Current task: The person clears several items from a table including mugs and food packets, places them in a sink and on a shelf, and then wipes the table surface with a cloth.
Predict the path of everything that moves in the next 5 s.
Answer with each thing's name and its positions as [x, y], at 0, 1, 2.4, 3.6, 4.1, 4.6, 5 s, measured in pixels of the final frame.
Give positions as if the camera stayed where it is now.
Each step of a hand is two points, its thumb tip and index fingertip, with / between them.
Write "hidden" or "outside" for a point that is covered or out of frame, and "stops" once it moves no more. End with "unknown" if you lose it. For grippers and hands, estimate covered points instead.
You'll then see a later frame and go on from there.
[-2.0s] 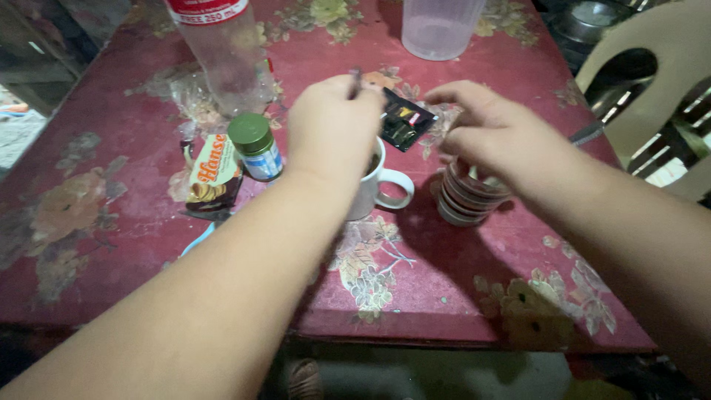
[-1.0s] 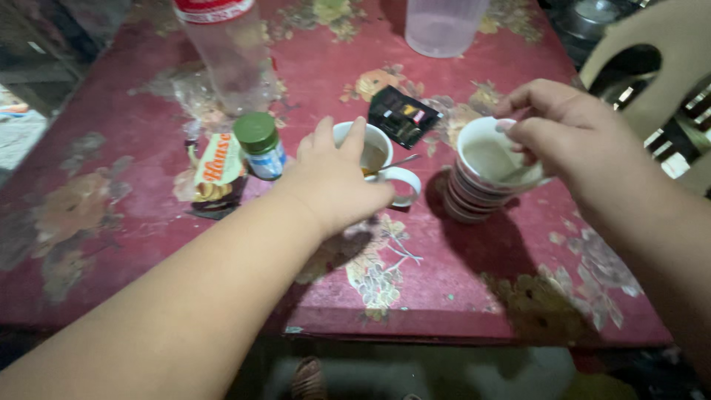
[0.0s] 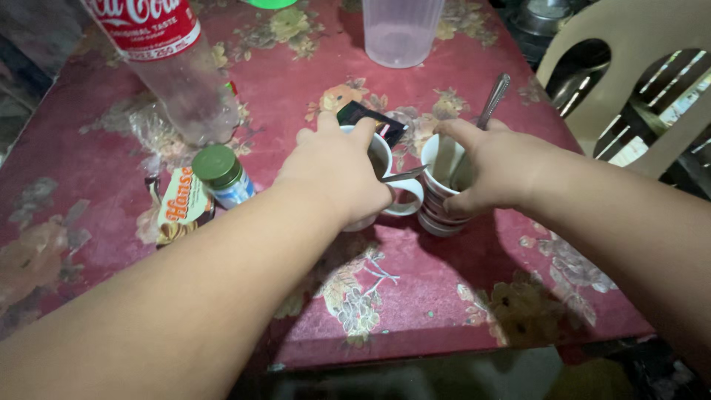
white mug: [372, 178] [503, 241] hidden hidden hidden hidden hidden
striped mug with spoon: [450, 187] [644, 268] hidden hidden hidden hidden hidden
metal teaspoon: [402, 176] [531, 256] hidden hidden hidden hidden hidden
left hand: [379, 202]/[365, 133] [501, 269]/[515, 180] unknown
right hand: [450, 213]/[438, 126] [590, 285]/[640, 185] unknown

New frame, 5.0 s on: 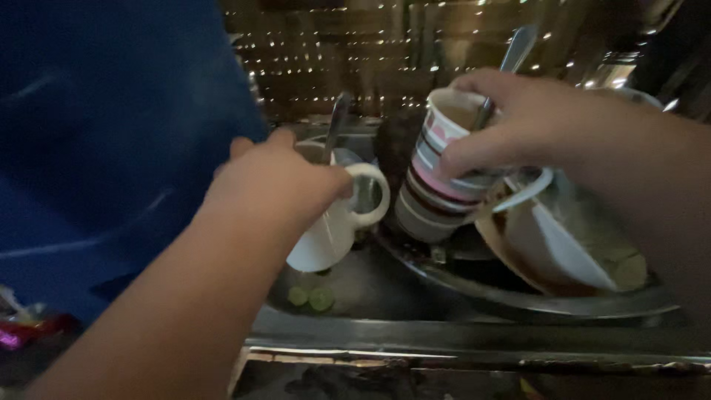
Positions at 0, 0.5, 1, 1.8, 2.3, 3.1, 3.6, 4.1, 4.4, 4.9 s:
white mug: [324, 222] [298, 236] [321, 217] [298, 223] [295, 245] hidden hidden hidden hidden hidden
striped mug with spoon: [449, 167] [378, 173] [367, 209] [324, 248] [327, 265] hidden hidden hidden hidden hidden
metal teaspoon: [336, 128] [326, 197] hidden hidden hidden hidden hidden hidden hidden hidden
left hand: [350, 193]/[289, 151] [324, 225]/[284, 189] [339, 219]/[312, 177] [315, 232]/[323, 235] [286, 293]/[303, 288] unknown
right hand: [447, 173]/[455, 95] [370, 183]/[391, 107] [353, 245]/[381, 160] [316, 288]/[343, 216] [308, 294]/[337, 249] unknown

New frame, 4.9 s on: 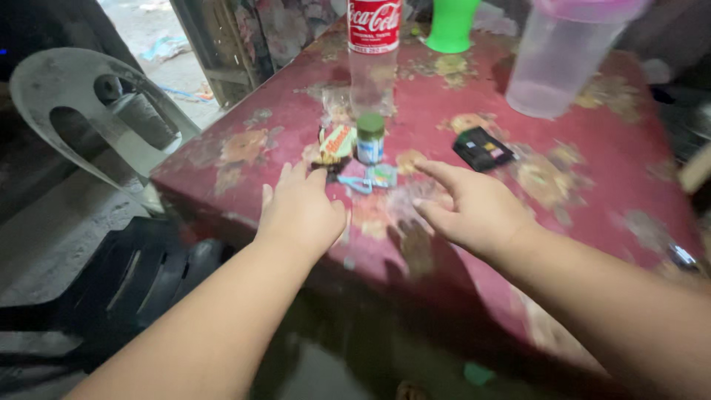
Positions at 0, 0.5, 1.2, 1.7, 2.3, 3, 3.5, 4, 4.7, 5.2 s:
small jar with green lid: [370, 138] [370, 138] [387, 89] [379, 77] [345, 50] stops
Hansel biscuit wrapper: [336, 147] [336, 147] [336, 147] [336, 147] [336, 147] [336, 104] [372, 86] [431, 152] [440, 152] [438, 152]
clear plastic wrapper: [337, 106] [337, 106] [337, 106] [355, 81] [349, 65] [419, 139] [400, 139] [406, 193] [414, 199] hidden
light blue scissors: [354, 183] [354, 183] [354, 183] [354, 183] [354, 183] [354, 183] [354, 183] [346, 142] [318, 123] [298, 86]
small silver sachet: [381, 176] [381, 176] [381, 176] [381, 176] [381, 176] [381, 176] [381, 176] [381, 176] [381, 176] [374, 135]
left hand: [336, 204]/[323, 170] [341, 135]/[333, 107] [323, 96]/[321, 87] [336, 92]/[339, 92] [335, 69]/[333, 67] [329, 117]/[339, 95] [354, 88]/[356, 85] [328, 142]/[331, 135] [323, 121]/[322, 109] [362, 140]/[374, 120]
right hand: [426, 210]/[423, 168] [382, 109]/[386, 66] [391, 97]/[395, 81] [390, 95]/[395, 76] [359, 73]/[361, 66] [395, 102]/[400, 89] [391, 83]/[384, 87] [432, 137]/[433, 138] [444, 129]/[442, 133] [438, 135]/[444, 130]

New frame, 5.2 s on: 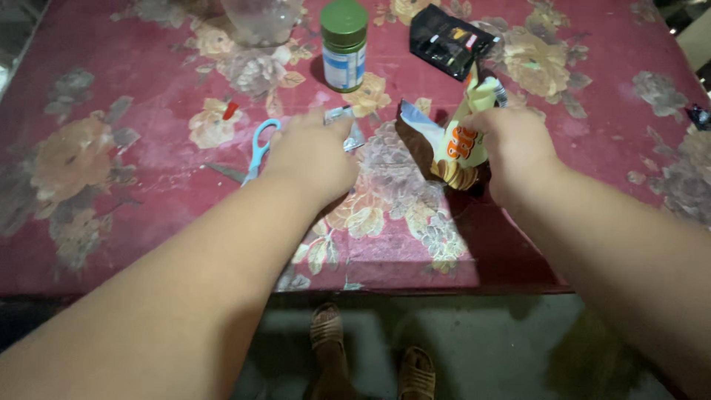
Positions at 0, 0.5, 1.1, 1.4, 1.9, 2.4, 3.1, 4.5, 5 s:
Hansel biscuit wrapper: [464, 139] [468, 145] [442, 75] [449, 69] [434, 65] [431, 49] [461, 144] [540, 156] hidden
clear plastic wrapper: hidden hidden hidden hidden hidden hidden [415, 200] [473, 237] outside
light blue scissors: [253, 169] [253, 169] [253, 169] [253, 169] [253, 169] [253, 169] [281, 166] [465, 67] outside
small silver sachet: [347, 128] [352, 135] [448, 123] [422, 135] hidden hidden hidden hidden hidden
left hand: [347, 158]/[351, 115] [337, 137]/[342, 128] [439, 127]/[437, 129] [426, 150]/[424, 96] [436, 100]/[432, 7] [419, 51]/[413, 32] [307, 202]/[297, 162] [441, 106]/[433, 108] outside
right hand: [469, 119]/[469, 104] [470, 124]/[462, 118] [436, 105]/[417, 113] [437, 93]/[439, 96] [398, 74]/[368, 95] [430, 18]/[397, 30] [454, 101]/[453, 113] [524, 65]/[469, 121] outside

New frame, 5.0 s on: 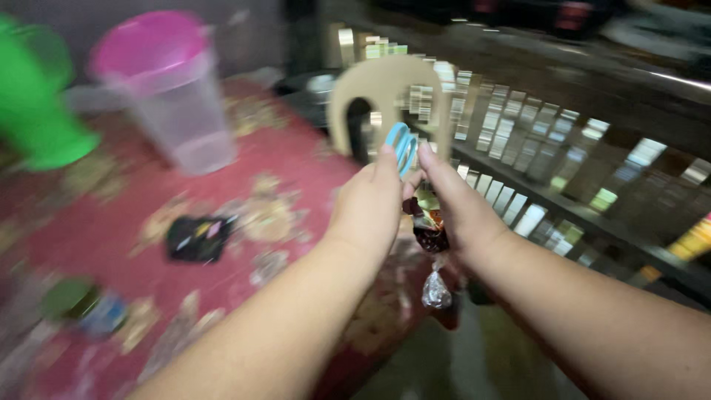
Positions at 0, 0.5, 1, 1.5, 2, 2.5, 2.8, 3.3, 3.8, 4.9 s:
Hansel biscuit wrapper: [428, 219] outside outside hidden hidden hidden hidden hidden hidden hidden
clear plastic wrapper: [435, 287] outside outside hidden hidden hidden hidden hidden hidden hidden
light blue scissors: [400, 150] outside outside hidden hidden outside outside outside outside outside
left hand: [386, 150]/[399, 191] outside outside unknown
right hand: [429, 147]/[410, 189] outside unknown

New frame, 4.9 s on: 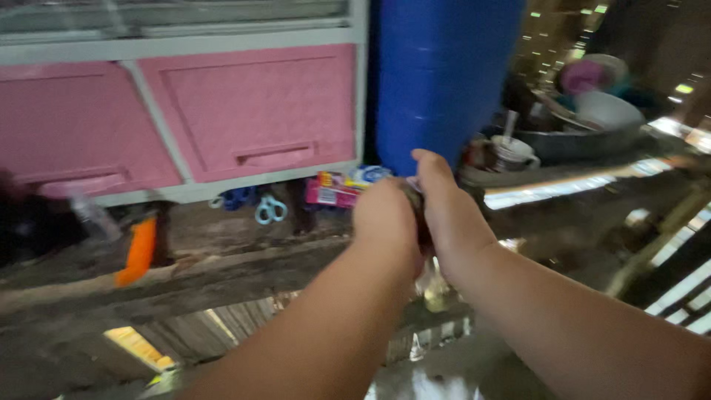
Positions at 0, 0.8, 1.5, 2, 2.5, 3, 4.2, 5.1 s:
Hansel biscuit wrapper: [414, 202] [634, 229] [539, 140] hidden hidden hidden hidden hidden
left hand: [398, 174]/[419, 177] [687, 231]/[664, 225] [538, 131]/[535, 131] [510, 93]/[498, 86] [527, 154]/[517, 152] outside outside outside
right hand: [431, 161]/[409, 165] [671, 211]/[596, 213] [661, 141]/[609, 166] [645, 107]/[605, 132] [544, 170]/[535, 184] outside outside outside

